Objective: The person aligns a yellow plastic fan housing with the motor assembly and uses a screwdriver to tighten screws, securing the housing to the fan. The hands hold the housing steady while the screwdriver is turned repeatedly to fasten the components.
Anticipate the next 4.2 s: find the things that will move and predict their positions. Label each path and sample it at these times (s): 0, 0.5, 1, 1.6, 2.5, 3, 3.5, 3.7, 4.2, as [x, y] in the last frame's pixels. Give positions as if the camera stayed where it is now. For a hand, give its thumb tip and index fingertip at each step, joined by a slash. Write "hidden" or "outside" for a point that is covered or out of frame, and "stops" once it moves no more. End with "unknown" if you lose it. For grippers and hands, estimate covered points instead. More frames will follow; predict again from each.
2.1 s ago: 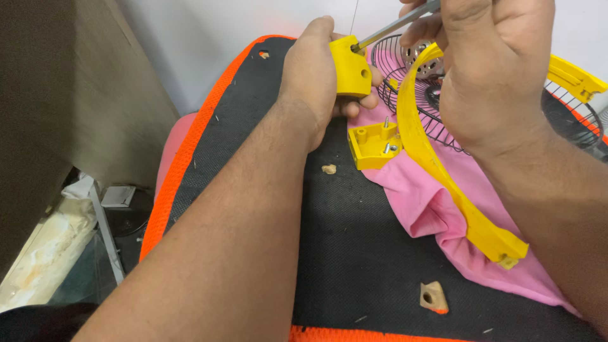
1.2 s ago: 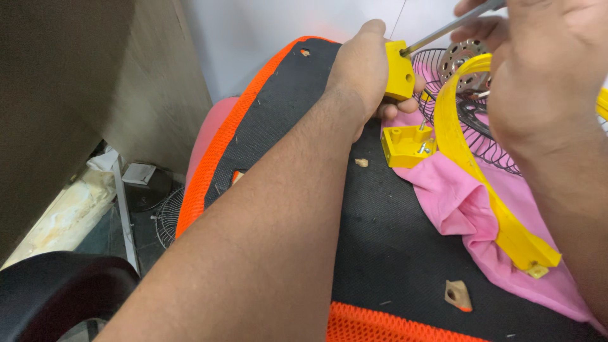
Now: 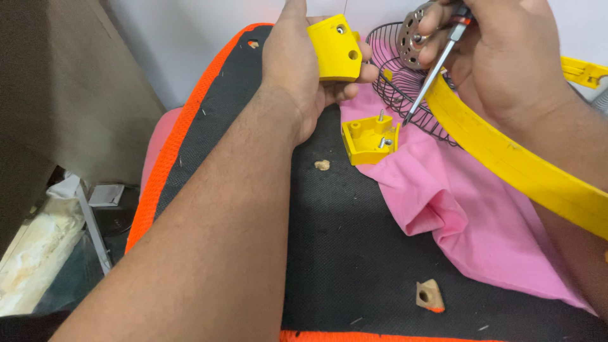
screwdriver with red and black handle: [453, 40] [449, 51] [512, 17] [512, 24] [526, 29] [521, 57] [481, 84] [474, 82] [464, 87]
curved yellow plastic bracket: [437, 90] [439, 98] [444, 92] [446, 96] [458, 103] [464, 77] [442, 83] [430, 81] [421, 80]
yellow plastic housing half: [335, 49] [346, 58] [350, 41] hidden hidden hidden hidden [356, 86] [355, 91]
left hand: outside/[352, 33] outside/[353, 40] [369, 45]/[361, 50] [406, 74]/[401, 59] [424, 98]/[414, 80] [418, 97]/[412, 84] [381, 21]/[381, 48] [356, 28]/[368, 48] [298, 79]/[300, 73]
right hand: outside/[454, 14] outside/[447, 28] outside/[513, 1] outside/[524, 5] outside [525, 4]/[514, 39] [455, 48]/[440, 59] [447, 47]/[432, 53] [428, 48]/[420, 64]

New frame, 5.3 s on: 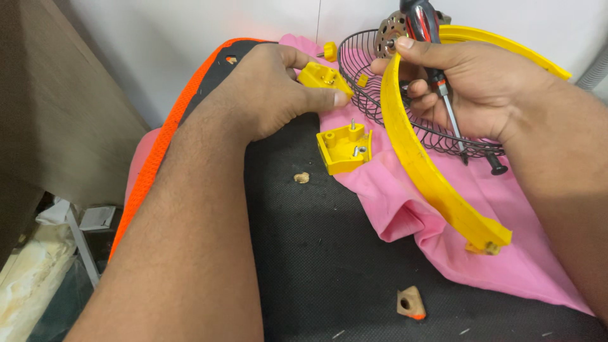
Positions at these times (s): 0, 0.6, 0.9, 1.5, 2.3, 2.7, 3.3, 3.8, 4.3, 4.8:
screwdriver with red and black handle: [439, 81] [429, 62] [424, 62] [435, 104] [435, 89] [437, 91] [439, 95] [457, 102] [439, 93] [449, 96]
curved yellow plastic bracket: [391, 78] [363, 100] [374, 110] [393, 109] [405, 84] [407, 87] [407, 93] [429, 75] [405, 79] [415, 69]
yellow plastic housing half: [325, 81] [337, 106] [349, 96] [361, 97] [384, 97] [383, 100] [380, 109] [399, 95] [379, 89] [395, 83]
left hand: [339, 105]/[314, 81] [344, 59]/[341, 75] [342, 56]/[324, 83] [349, 62]/[342, 75] [385, 33]/[383, 57] [400, 43]/[395, 96] [410, 58]/[386, 98] [415, 47]/[375, 74] [393, 38]/[365, 93] [386, 22]/[375, 55]
right hand: [402, 38]/[389, 58] [394, 62]/[386, 70] [416, 51]/[398, 61] [395, 71]/[381, 66] [403, 56]/[391, 83] [402, 48]/[383, 63] [396, 56]/[381, 68] [424, 33]/[408, 45] [407, 39]/[394, 52] [420, 36]/[402, 51]

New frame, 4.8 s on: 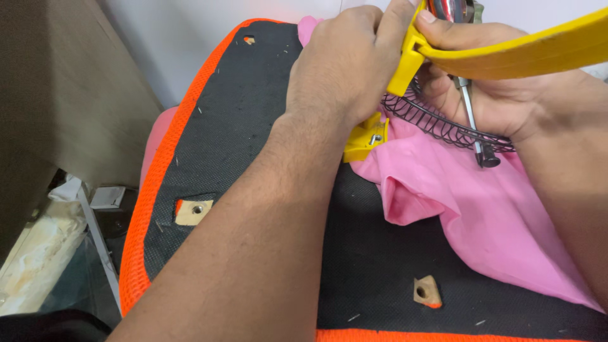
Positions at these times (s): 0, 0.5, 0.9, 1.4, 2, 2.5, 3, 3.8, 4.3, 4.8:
screwdriver with red and black handle: [461, 81] [456, 78] [456, 85] [463, 108] [456, 114] [444, 94] [450, 68] [445, 77] [443, 74] [442, 71]
curved yellow plastic bracket: [427, 50] [425, 51] [428, 56] [451, 41] [440, 56] [416, 60] [396, 19] hidden hidden hidden
yellow plastic housing half: [406, 65] [406, 71] [412, 80] [437, 70] [426, 84] [406, 95] [381, 40] [379, 52] [377, 50] [387, 48]
left hand: outside/[387, 34] outside/[388, 42] [405, 2]/[400, 44] [409, 26]/[403, 18] [419, 0]/[406, 40] [371, 28]/[370, 18] [423, 38]/[410, 40] [388, 17]/[384, 29] [381, 18]/[386, 25] [386, 12]/[383, 23]
right hand: [435, 15]/[415, 30] [426, 12]/[411, 38] [423, 18]/[418, 51] outside/[429, 43] [428, 12]/[418, 45] [403, 37]/[406, 42] [429, 1]/[415, 18] [415, 9]/[432, 38] [411, 12]/[419, 30] [416, 4]/[421, 30]

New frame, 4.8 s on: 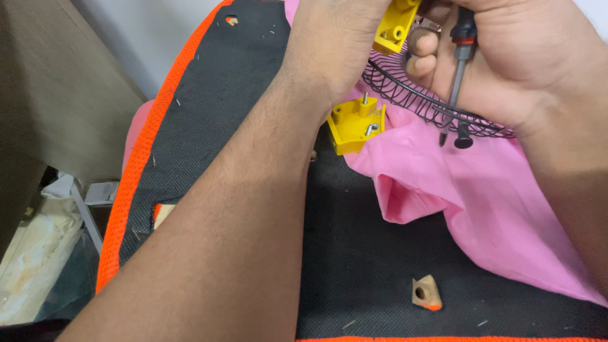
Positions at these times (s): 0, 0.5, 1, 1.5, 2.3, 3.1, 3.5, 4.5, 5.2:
screwdriver with red and black handle: [464, 50] [461, 53] [461, 52] [464, 52] [465, 44] [464, 52] [468, 50] [448, 67] [454, 58]
yellow plastic housing half: [395, 25] [397, 25] [399, 27] [403, 27] [398, 25] outside [398, 20] [377, 27] [400, 3]
yellow plastic housing half: [357, 125] [357, 125] [357, 125] [357, 125] [360, 127] [397, 25] [369, 12] [366, 33] [372, 17]
left hand: outside outside outside outside [382, 99]/[336, 94] outside outside outside/[338, 11] [424, 2]/outside
right hand: outside/[437, 1] outside outside/[427, 5] outside outside outside/[403, 6] outside/[425, 4] [398, 25]/[382, 12] outside/[411, 22]

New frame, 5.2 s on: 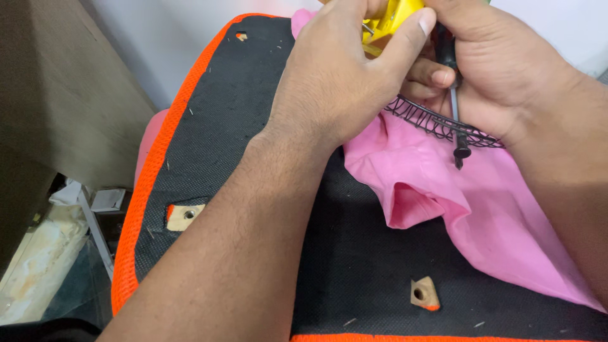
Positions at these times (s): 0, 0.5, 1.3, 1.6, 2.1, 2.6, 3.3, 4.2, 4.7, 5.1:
screwdriver with red and black handle: [450, 68] [451, 62] [456, 63] [459, 60] [461, 67] [456, 71] [453, 75] [454, 82] [473, 70] [467, 65]
yellow plastic housing half: [401, 17] [381, 29] [395, 23] [422, 8] [415, 15] hidden hidden hidden hidden outside
yellow plastic housing half: [378, 28] [367, 20] [350, 7] [385, 14] [384, 16] [396, 32] [393, 37] [387, 47] [384, 22] [377, 14]
right hand: outside/[410, 35] outside/[432, 23] outside/[431, 19] outside/[426, 16] outside/[446, 25] outside/[421, 21] outside/[424, 21] [435, 5]/[445, 51] outside/[446, 12] [438, 15]/[432, 28]

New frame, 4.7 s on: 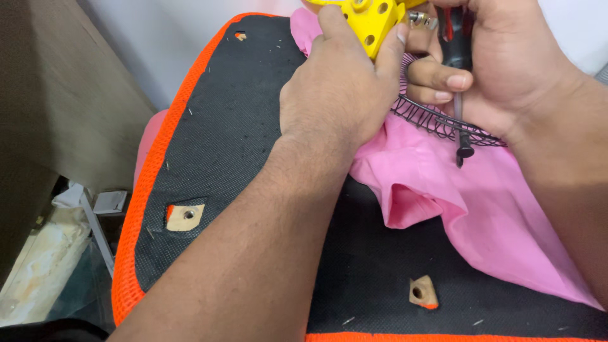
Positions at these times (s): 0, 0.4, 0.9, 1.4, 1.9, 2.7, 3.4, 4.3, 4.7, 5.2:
screwdriver with red and black handle: [458, 72] [452, 67] [450, 70] [449, 76] [429, 73] [409, 18] [396, 32] [402, 36] [398, 33] [404, 31]
curved yellow plastic bracket: [328, 3] outside outside hidden hidden hidden hidden hidden hidden hidden
yellow plastic housing half: hidden outside [397, 2] [387, 2] [376, 19] [361, 34] [355, 37] [343, 34] [333, 30] [332, 31]
yellow plastic housing half: [371, 24] [362, 16] [344, 7] [327, 6] [323, 14] [316, 16] [315, 24] [323, 24] [299, 18] [270, 11]
left hand: [400, 34]/[332, 18] [393, 30]/[326, 16] outside/[316, 8] outside outside/[321, 28] outside/[324, 19] [348, 13]/[337, 11] [314, 26]/[321, 6] [284, 35]/[292, 26] outside/[272, 21]
right hand: outside/[430, 14] [421, 17]/[416, 30] [417, 25]/[419, 39] [418, 36]/[386, 19] [399, 39]/[376, 22] [390, 53]/[386, 45] [379, 60]/[380, 49] [385, 66]/[392, 61] [379, 62]/[379, 47] [371, 59]/[382, 58]

